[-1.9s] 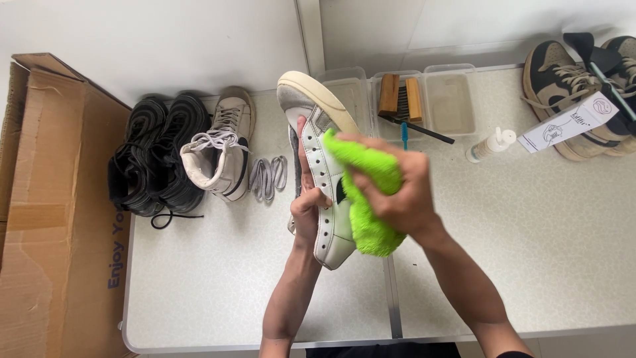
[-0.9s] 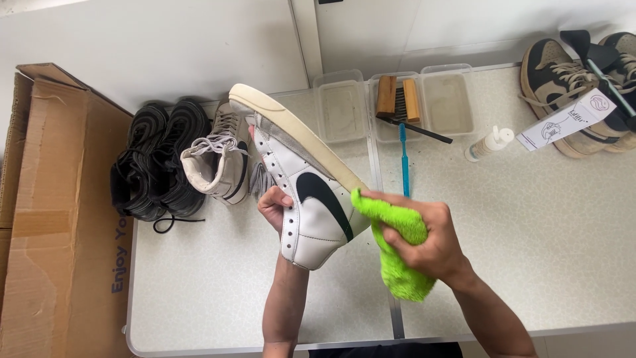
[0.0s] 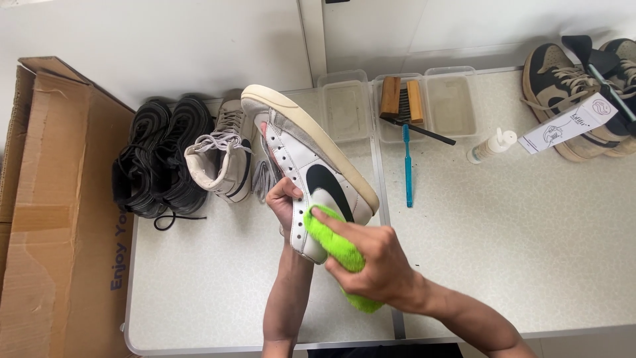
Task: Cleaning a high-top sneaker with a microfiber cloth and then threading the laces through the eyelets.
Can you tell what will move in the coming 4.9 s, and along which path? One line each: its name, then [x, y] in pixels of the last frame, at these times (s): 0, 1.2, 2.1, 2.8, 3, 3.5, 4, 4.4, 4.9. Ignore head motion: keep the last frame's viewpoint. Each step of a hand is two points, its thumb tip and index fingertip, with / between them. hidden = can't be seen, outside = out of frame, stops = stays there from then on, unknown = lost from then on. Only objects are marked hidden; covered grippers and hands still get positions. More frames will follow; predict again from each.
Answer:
unlaced white high-top sneaker: [313, 174] [320, 173] [325, 179] [333, 178] [339, 183] [367, 186] [333, 183] [331, 187] [335, 188]
green microfiber cloth: [343, 253] [348, 241] [410, 214] [402, 232] [406, 232] [396, 277] [431, 185] [448, 171] [374, 191]
left hand: [300, 194]/[291, 194] [307, 191]/[300, 187] [309, 196]/[306, 190] [316, 199]/[290, 123] [320, 184]/[306, 126] [278, 156]/[303, 128] [269, 171]/[291, 134] [285, 161]/[300, 138] [321, 166]/[286, 119]
right hand: [328, 256]/[316, 212] [334, 240]/[325, 214] [425, 197]/[419, 182] [390, 210]/[382, 190] [388, 210]/[375, 207] [410, 180]/[393, 183] [419, 155]/[420, 144] [437, 154]/[447, 122] [360, 181]/[366, 141]

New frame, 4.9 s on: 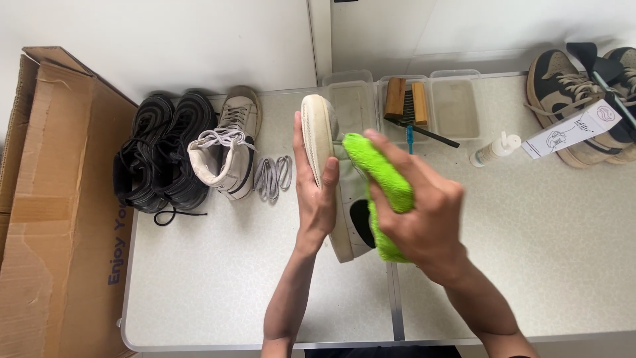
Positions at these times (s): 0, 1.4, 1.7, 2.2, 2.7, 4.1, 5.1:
unlaced white high-top sneaker: [343, 184] [338, 182] [343, 180] [351, 193] [343, 179] [311, 169] [351, 137]
green microfiber cloth: [383, 187] [362, 206] [367, 216] [381, 189] [359, 221] [358, 253] [374, 213]
left hand: [330, 161]/[294, 114] [335, 156]/[286, 112] [327, 160]/[287, 119] [355, 171]/[306, 116] [333, 156]/[287, 113] [249, 146]/[282, 123] [343, 165]/[293, 128]
right hand: [367, 177]/[376, 136] [350, 214]/[344, 184] [357, 221]/[354, 191] [359, 170]/[355, 143] [347, 229]/[340, 200] [353, 254]/[344, 233] [358, 209]/[359, 180]

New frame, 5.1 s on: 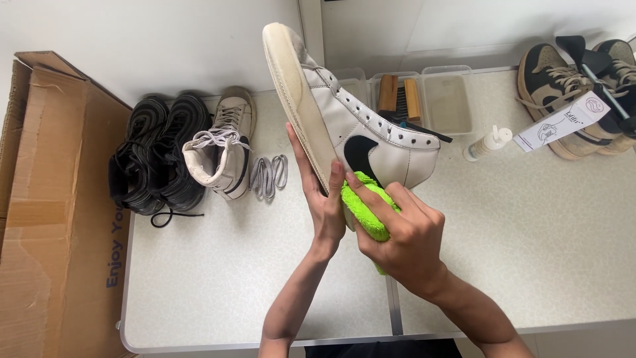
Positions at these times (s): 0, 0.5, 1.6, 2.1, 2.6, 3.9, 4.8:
unlaced white high-top sneaker: [343, 134] [306, 143] [304, 139] [301, 139] [304, 138] [300, 138] [274, 142]
green microfiber cloth: [368, 209] [364, 233] [354, 232] [365, 213] [354, 223] [375, 198] [396, 174]
left hand: [336, 162]/[286, 126] [266, 156]/[288, 124] [278, 161]/[281, 130] [274, 163]/[279, 132] [282, 167]/[257, 143] [316, 163]/[271, 134] [302, 166]/[258, 145]
right hand: [352, 206]/[352, 176] [352, 226]/[343, 218] [347, 232]/[334, 213] [356, 209]/[346, 189] [343, 222]/[331, 206] [367, 200]/[359, 186] [381, 165]/[381, 138]

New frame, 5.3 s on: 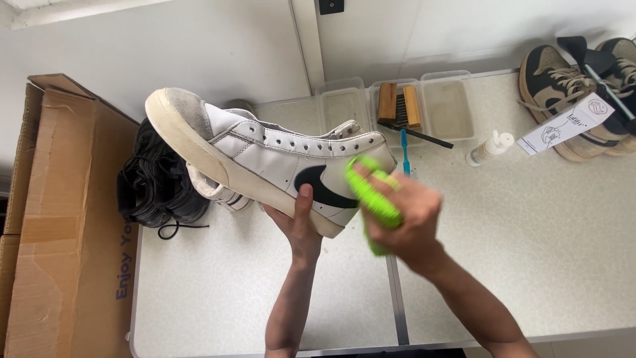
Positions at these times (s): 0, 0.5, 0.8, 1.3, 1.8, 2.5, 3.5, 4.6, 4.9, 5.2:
unlaced white high-top sneaker: [278, 161] [278, 161] [286, 161] [309, 148] [325, 146] [290, 153] [276, 153] [298, 154] [292, 154] [303, 157]
green microfiber cloth: [374, 199] [355, 208] [361, 195] [355, 182] [361, 204] [370, 207] [400, 194] [382, 198] [389, 187] [361, 214]
left hand: [306, 186]/[261, 164] [307, 182]/[261, 162] [339, 190]/[279, 168] [339, 189]/[284, 146] [315, 176]/[297, 141] [317, 174]/[290, 153] [303, 190]/[289, 163] [291, 177]/[298, 154] [290, 182]/[294, 157] [290, 182]/[299, 158]
right hand: [358, 199]/[355, 182] [346, 207]/[336, 187] [344, 178]/[339, 162] [333, 162]/[330, 144] [338, 196]/[337, 167] [351, 205]/[354, 182] [387, 185]/[392, 161] [374, 190]/[369, 180] [380, 170]/[371, 156] [355, 208]/[341, 199]

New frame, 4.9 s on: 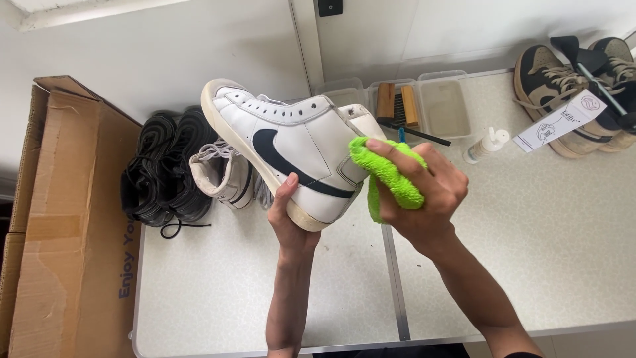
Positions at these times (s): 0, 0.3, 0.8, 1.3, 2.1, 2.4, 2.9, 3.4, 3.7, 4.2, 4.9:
unlaced white high-top sneaker: [293, 151] [304, 154] [335, 161] [357, 179] [369, 170] [357, 174] [341, 173] [342, 175] [345, 176] [333, 176] [324, 173]
green microfiber cloth: [388, 177] [361, 205] [375, 203] [406, 197] [427, 186] [408, 205] [389, 193] [396, 182] [413, 191] [394, 196] [386, 168]
left hand: [291, 178]/[295, 154] [292, 178]/[300, 155] [311, 171]/[338, 153] [326, 184]/[363, 179] [397, 229]/[321, 177] [383, 229]/[309, 196] [364, 212]/[302, 203] [369, 215]/[304, 213] [367, 211]/[349, 224] [339, 207]/[333, 223] [344, 212]/[343, 223]
right hand: [378, 161]/[370, 147] [355, 200]/[342, 189] [364, 204]/[356, 194] [386, 182]/[381, 187] [426, 172]/[432, 157] [379, 196]/[391, 187] [378, 180]/[378, 174] [386, 166]/[386, 158] [394, 192]/[395, 172] [377, 191]/[376, 174] [378, 171]/[361, 148]

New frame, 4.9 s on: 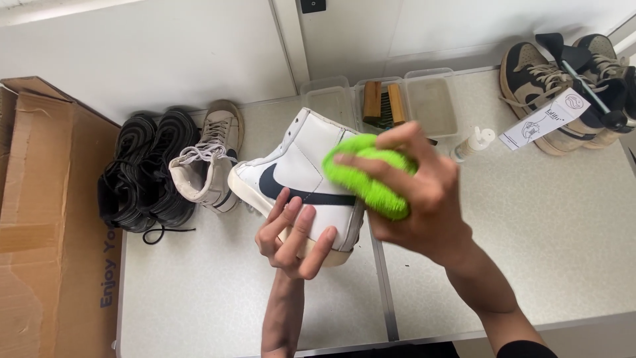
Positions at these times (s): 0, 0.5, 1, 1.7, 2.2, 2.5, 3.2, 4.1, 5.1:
unlaced white high-top sneaker: [306, 181] [330, 183] [327, 176] [328, 176] [334, 172] [333, 178] [339, 177] [331, 197] [336, 155]
green microfiber cloth: [370, 176] [383, 194] [354, 244] [373, 200] [357, 227] [378, 194] [354, 229] [389, 202] [325, 176]
left hand: [328, 221]/[327, 234] [355, 222]/[296, 204] [307, 242]/[301, 216] [356, 214]/[320, 208] [326, 223]/[314, 201] [359, 212]/[321, 207] [326, 216]/[315, 202] [266, 186]/[273, 153] [282, 197]/[259, 141]
right hand: [362, 179]/[343, 156] [372, 187]/[366, 168] [331, 253]/[319, 240] [365, 201]/[349, 193] [336, 233]/[329, 221] [362, 197]/[357, 185] [357, 237]/[316, 231] [380, 176]/[378, 144] [295, 191]/[304, 141]

